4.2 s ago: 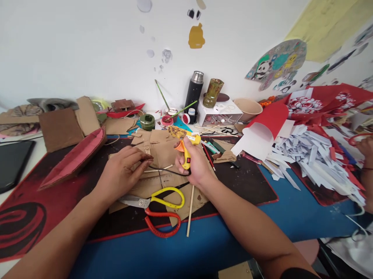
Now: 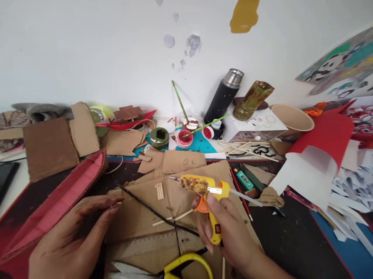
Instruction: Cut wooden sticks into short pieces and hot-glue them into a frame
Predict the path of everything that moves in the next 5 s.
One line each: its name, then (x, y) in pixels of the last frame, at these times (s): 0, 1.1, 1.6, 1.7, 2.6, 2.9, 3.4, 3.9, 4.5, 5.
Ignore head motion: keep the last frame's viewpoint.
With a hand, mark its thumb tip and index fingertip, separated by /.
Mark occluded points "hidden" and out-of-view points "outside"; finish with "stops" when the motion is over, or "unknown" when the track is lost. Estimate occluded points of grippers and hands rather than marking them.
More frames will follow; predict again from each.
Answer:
yellow hot glue gun: (205, 188) (202, 189) (200, 202) (201, 204) (192, 216) (190, 215) (191, 216) (191, 218) (190, 220) (190, 221)
short wooden stick piece: hidden (123, 204) (130, 206) (132, 205) (138, 210) (137, 210) (137, 208) (136, 214) stops
right hand: (206, 192)/(190, 211) (203, 192)/(193, 215) (199, 216)/(185, 219) (199, 219)/(186, 218) (186, 233)/(187, 233) (185, 229)/(187, 237) (187, 231)/(188, 237) (185, 233)/(189, 243) (185, 234)/(192, 249) (185, 237)/(191, 250)

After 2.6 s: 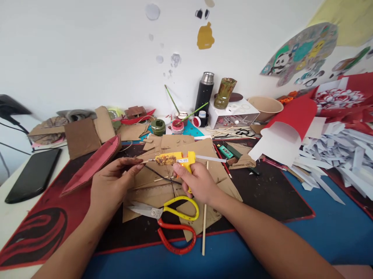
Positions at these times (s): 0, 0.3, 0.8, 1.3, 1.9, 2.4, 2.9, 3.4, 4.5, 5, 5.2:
yellow hot glue gun: (178, 160) (177, 161) (178, 161) (177, 161) (177, 162) (177, 162) (177, 162) (177, 163) (176, 161) (182, 156) (183, 155)
short wooden stick piece: (143, 163) (143, 163) (143, 161) (142, 162) (143, 163) (143, 162) (142, 163) (143, 163) (141, 162) (157, 186) (162, 190)
left hand: (145, 163)/(140, 162) (143, 163)/(140, 162) (143, 163)/(137, 161) (143, 165)/(137, 161) (143, 165)/(140, 163) (142, 164)/(140, 163) (142, 164)/(141, 163) (143, 164)/(140, 164) (141, 163)/(139, 163) (157, 183)/(155, 185) (161, 187)/(159, 188)
right hand: (172, 162)/(177, 177) (172, 163)/(177, 180) (173, 162)/(178, 179) (172, 164)/(179, 182) (172, 165)/(180, 184) (171, 165)/(180, 185) (171, 165)/(180, 184) (171, 166)/(179, 184) (170, 164)/(171, 177) (178, 156)/(174, 172) (179, 155)/(173, 170)

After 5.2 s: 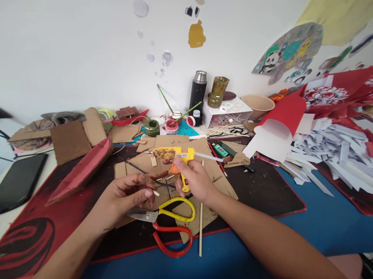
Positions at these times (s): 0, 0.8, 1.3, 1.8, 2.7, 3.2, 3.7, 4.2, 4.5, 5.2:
yellow hot glue gun: (177, 156) (179, 154) (172, 162) (170, 164) stops
short wooden stick piece: (156, 193) (158, 217) (129, 164) (134, 166) stops
left hand: (155, 190)/(153, 191) (157, 209)/(154, 214) (132, 164)/(130, 163) (134, 166)/(132, 166) stops
right hand: (173, 156)/(168, 172) (175, 153)/(165, 165) (167, 163)/(168, 179) (165, 167)/(174, 188) stops

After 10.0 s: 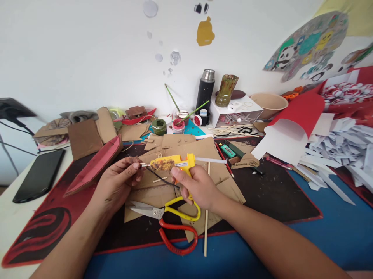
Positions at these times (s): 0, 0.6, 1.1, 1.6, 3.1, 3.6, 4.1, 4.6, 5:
yellow hot glue gun: (175, 164) (187, 153) (186, 153) (184, 155) (181, 157) stops
short wooden stick piece: (143, 164) (129, 156) (157, 161) hidden hidden hidden hidden hidden hidden
left hand: (143, 163)/(140, 165) (125, 156)/(122, 155) (156, 164)/(156, 164) (156, 163)/(157, 163) (154, 162)/(153, 163) stops
right hand: (171, 166)/(174, 184) (185, 151)/(177, 167) (183, 152)/(176, 169) (179, 154)/(174, 171) (175, 157)/(175, 172) stops

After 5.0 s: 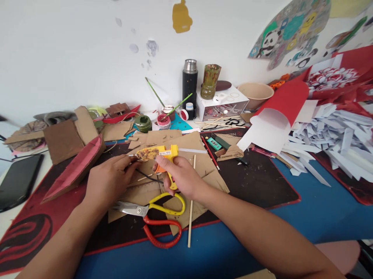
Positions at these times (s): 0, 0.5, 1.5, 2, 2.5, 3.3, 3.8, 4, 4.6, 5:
yellow hot glue gun: (160, 153) (160, 153) (159, 154) (159, 154) (159, 154) (164, 150) (167, 148) (167, 147) (164, 151) (163, 151)
left hand: (136, 160)/(136, 161) (135, 161)/(137, 161) (138, 161)/(138, 163) (138, 160)/(137, 164) (137, 159)/(136, 165) (129, 158)/(128, 160) (124, 159)/(124, 161) (126, 160)/(128, 160) (135, 159)/(138, 155) (137, 159)/(142, 157)
right hand: (154, 155)/(155, 171) (155, 155)/(155, 171) (152, 155)/(155, 172) (153, 156)/(156, 172) (153, 156)/(155, 172) (157, 150)/(157, 167) (159, 148)/(158, 164) (161, 147)/(159, 163) (157, 151)/(157, 167) (156, 151)/(157, 167)

